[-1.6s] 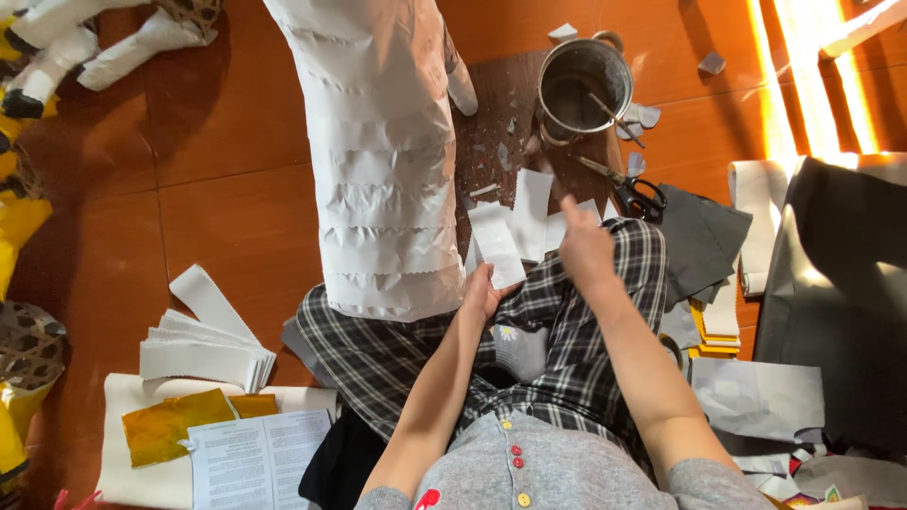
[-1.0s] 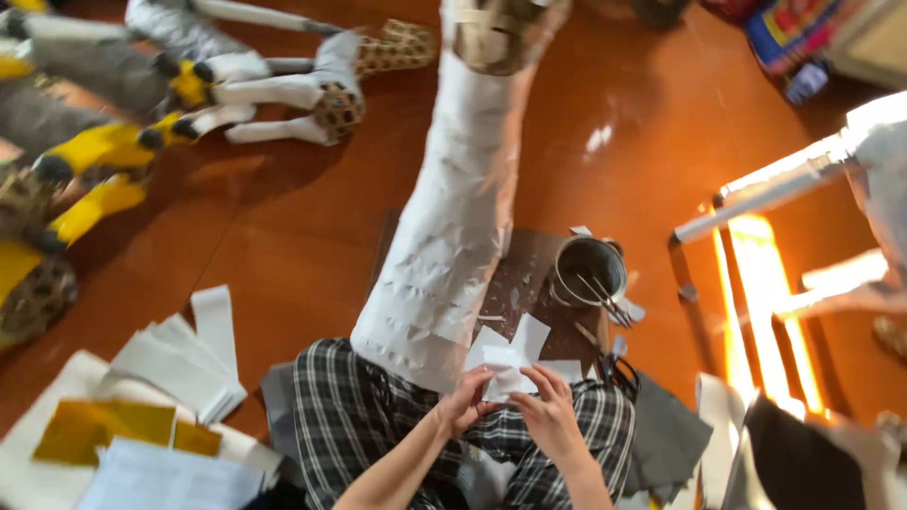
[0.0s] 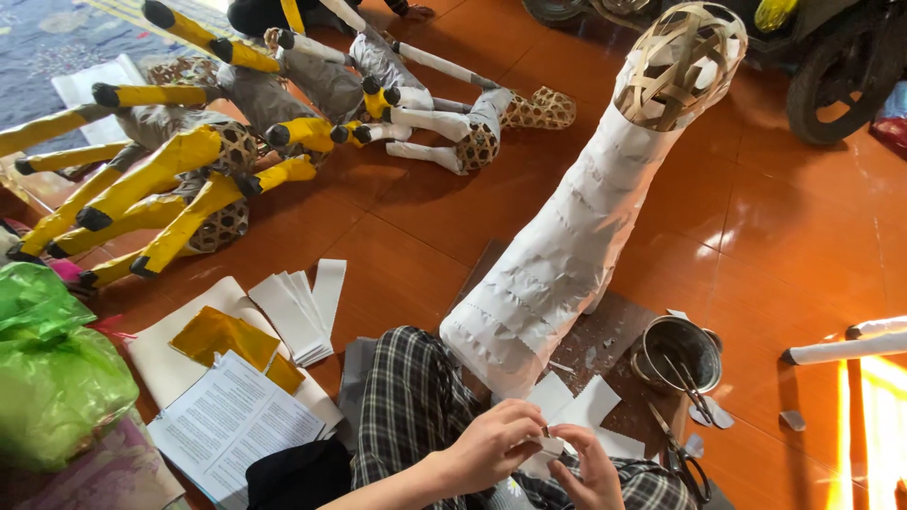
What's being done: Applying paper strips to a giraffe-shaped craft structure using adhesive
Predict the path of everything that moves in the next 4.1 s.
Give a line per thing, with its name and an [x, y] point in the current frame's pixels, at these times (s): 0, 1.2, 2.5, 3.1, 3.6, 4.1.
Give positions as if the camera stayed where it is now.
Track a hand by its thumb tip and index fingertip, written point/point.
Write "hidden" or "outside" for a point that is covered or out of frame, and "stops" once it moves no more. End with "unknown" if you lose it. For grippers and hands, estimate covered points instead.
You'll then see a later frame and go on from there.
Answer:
white paper strip: [550, 442] [600, 348] [614, 158] [614, 137] [609, 140] [616, 134]
left hand: [543, 444]/[538, 440] [549, 324]/[549, 319] [579, 83]/[589, 89] [596, 77]/[591, 99] [603, 86]/[609, 86] [624, 80]/[623, 52]
right hand: [553, 460]/[555, 434] [649, 375]/[655, 377] [689, 130]/[683, 144] [695, 128]/[676, 149] [689, 123]/[674, 141] [717, 103]/[732, 86]

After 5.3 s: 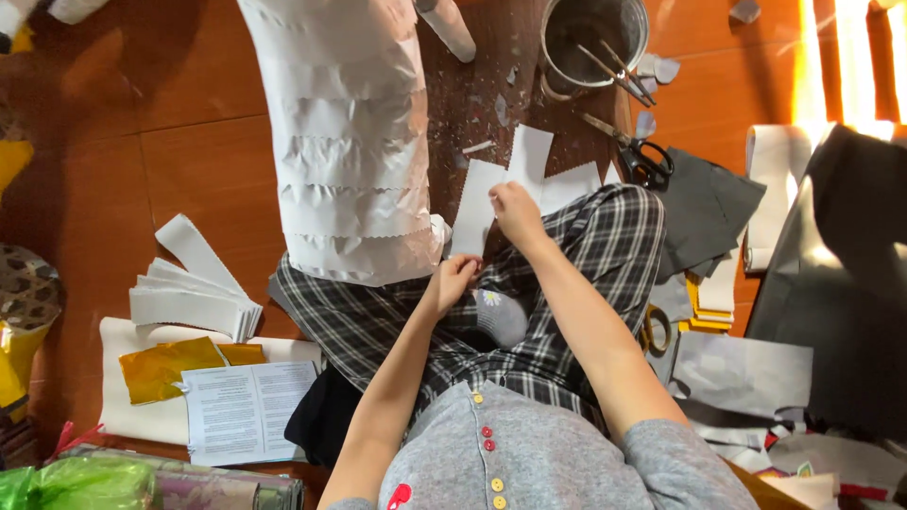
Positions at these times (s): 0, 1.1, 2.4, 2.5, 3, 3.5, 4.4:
white paper strip: [476, 210] [476, 209] [510, 203] [516, 202] [507, 180] stops
thin wooden glue stick: [612, 74] [612, 74] [612, 74] [612, 74] [612, 74] [612, 74] [591, 68]
left hand: [474, 264]/[480, 260] [480, 260]/[477, 258] [495, 252]/[497, 247] [495, 252]/[496, 247] [488, 227]/[478, 209] [484, 226]/[475, 206] [484, 242]/[482, 231]
right hand: [493, 203]/[491, 198] [472, 222]/[492, 220] [513, 188]/[524, 163] [517, 183]/[532, 153] [554, 147]/[572, 133] [570, 127]/[599, 98] [581, 107]/[582, 90]

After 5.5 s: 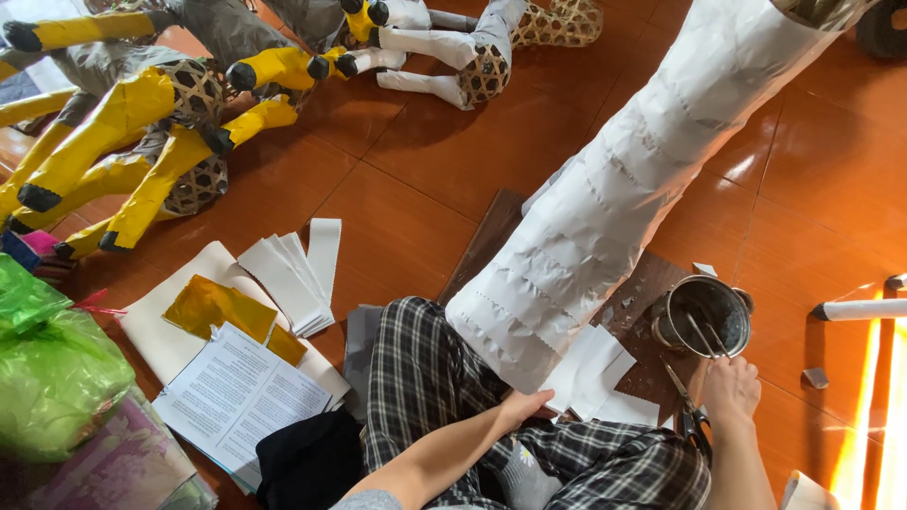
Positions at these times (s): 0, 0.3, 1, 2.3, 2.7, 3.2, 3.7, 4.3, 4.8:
white paper strip: [577, 366] [574, 367] [562, 368] [561, 386] [555, 377] [563, 356] [560, 356] [559, 368] [561, 378]
thin wooden glue stick: [703, 340] [705, 338] [667, 339] [593, 372] [582, 366] [572, 426] [591, 426] [601, 354] [591, 375]
left hand: [556, 391]/[552, 384] [557, 396]/[554, 394] [541, 397]/[540, 392] [552, 389]/[541, 387] [550, 396]/[537, 384] [547, 384]/[548, 381] [544, 376]/[549, 376] [545, 389]/[546, 386] [550, 396]/[552, 394]
right hand: [721, 373]/[721, 369] [708, 365]/[713, 361] [660, 381]/[662, 371] [605, 424]/[598, 397] [586, 417]/[585, 385] [575, 496]/[573, 460] [592, 500]/[588, 464] [589, 407]/[592, 377] [592, 413]/[593, 386]

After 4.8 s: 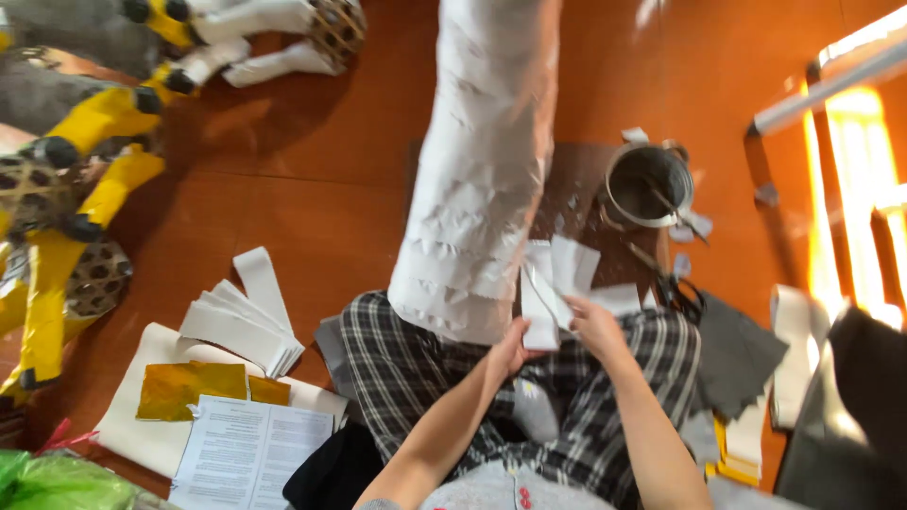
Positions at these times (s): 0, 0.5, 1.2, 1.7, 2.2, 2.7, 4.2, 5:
white paper strip: [539, 295] [546, 294] [544, 344] [550, 357] [537, 359] [534, 381] [542, 347] [534, 330]
thin wooden glue stick: [553, 286] [655, 227] stops
left hand: [534, 316]/[537, 312] [539, 307]/[549, 302] [546, 382]/[546, 354] outside [428, 317]/[433, 270] [521, 386]/[532, 344] [511, 369]/[504, 366] [477, 355]/[472, 352]
right hand: [572, 317]/[565, 292] [597, 288]/[585, 270] [565, 354]/[565, 353] [585, 352]/[582, 347] [568, 362]/[564, 357] [566, 367]/[561, 366] [568, 345]/[570, 341] [579, 331]/[578, 324]

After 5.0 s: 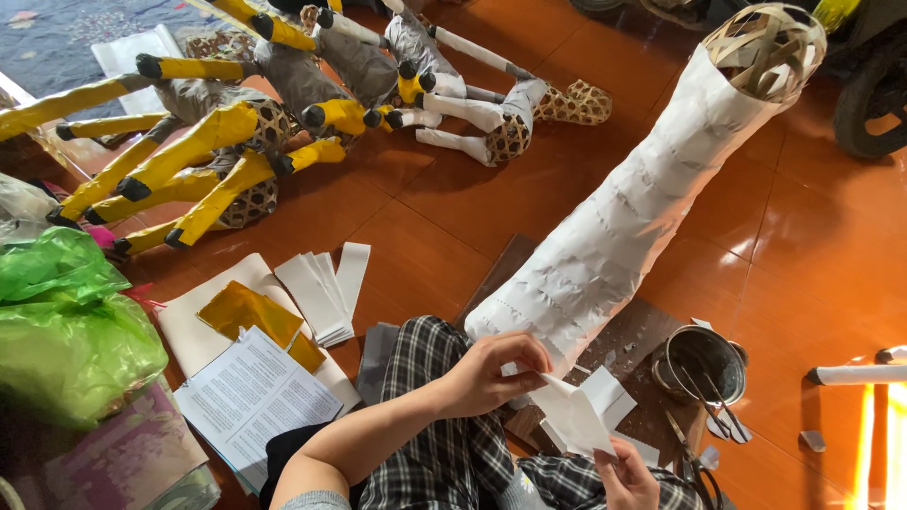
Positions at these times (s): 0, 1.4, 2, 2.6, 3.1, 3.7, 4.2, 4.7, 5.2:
white paper strip: [572, 414] [590, 386] [670, 369] [657, 245] [708, 120] [690, 129] [692, 133] [688, 138] [685, 123]
left hand: [546, 380]/[544, 375] [535, 339]/[532, 335] [610, 326]/[614, 318] [558, 200]/[556, 201] [606, 18]/[611, 50] [657, 15]/[640, 60] [691, 33]/[692, 48] [686, 69]/[690, 66] [681, 48]/[699, 68]
right hand: [598, 454]/[599, 448] [667, 420]/[661, 415] [747, 410]/[765, 410] [761, 282]/[763, 285] [807, 161]/[814, 175] [775, 136]/[767, 146] [764, 125]/[745, 137] [746, 119]/[736, 121] [797, 108]/[812, 97]

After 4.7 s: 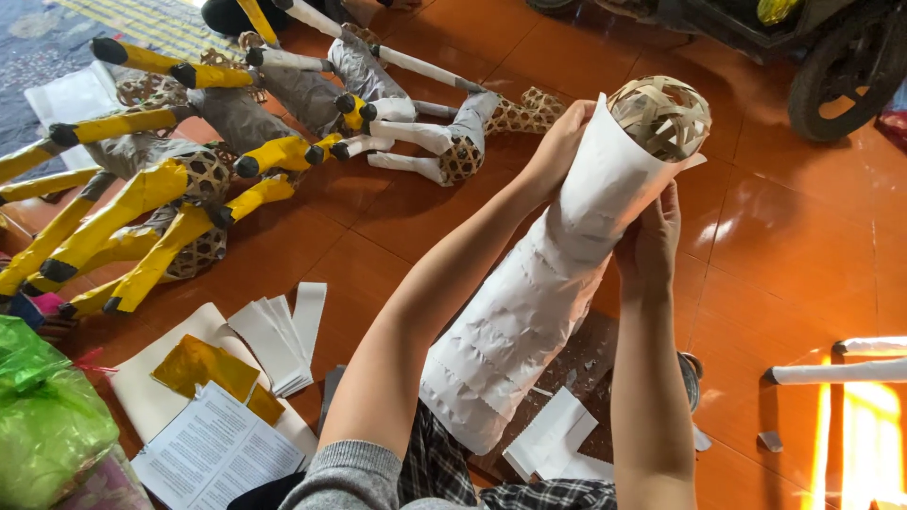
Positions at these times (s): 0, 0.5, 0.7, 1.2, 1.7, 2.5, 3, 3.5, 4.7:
white paper-covered bamboo giraffe: [546, 276] [546, 276] [546, 276] [546, 276] [543, 272] [589, 262] [595, 253] [592, 244] [575, 242]
white paper strip: [621, 170] [614, 159] [608, 151] [626, 148] [665, 164] hidden hidden hidden hidden
white paper strip: [547, 429] [547, 429] [547, 429] [547, 429] [547, 429] [547, 429] [547, 429] [547, 429] [573, 420]
thin wooden glue stick: [659, 412] [659, 412] [659, 412] [659, 412] [659, 412] [659, 412] [659, 412] [659, 412] [635, 396]
left hand: [600, 118]/[607, 111] [580, 115]/[607, 125] [570, 102]/[606, 132] [375, 301]/[391, 299] [435, 393]/[428, 357] [499, 361]/[500, 325] [493, 343]/[494, 313] [480, 324]/[485, 294] [530, 451]/[524, 426]
right hand: [653, 178]/[647, 175] [701, 166]/[715, 152] [700, 141]/[707, 136] [595, 301]/[600, 266] [569, 316]/[573, 291] [511, 338]/[526, 318] [561, 358]/[575, 353] [551, 350]/[580, 328] [630, 436]/[637, 422]

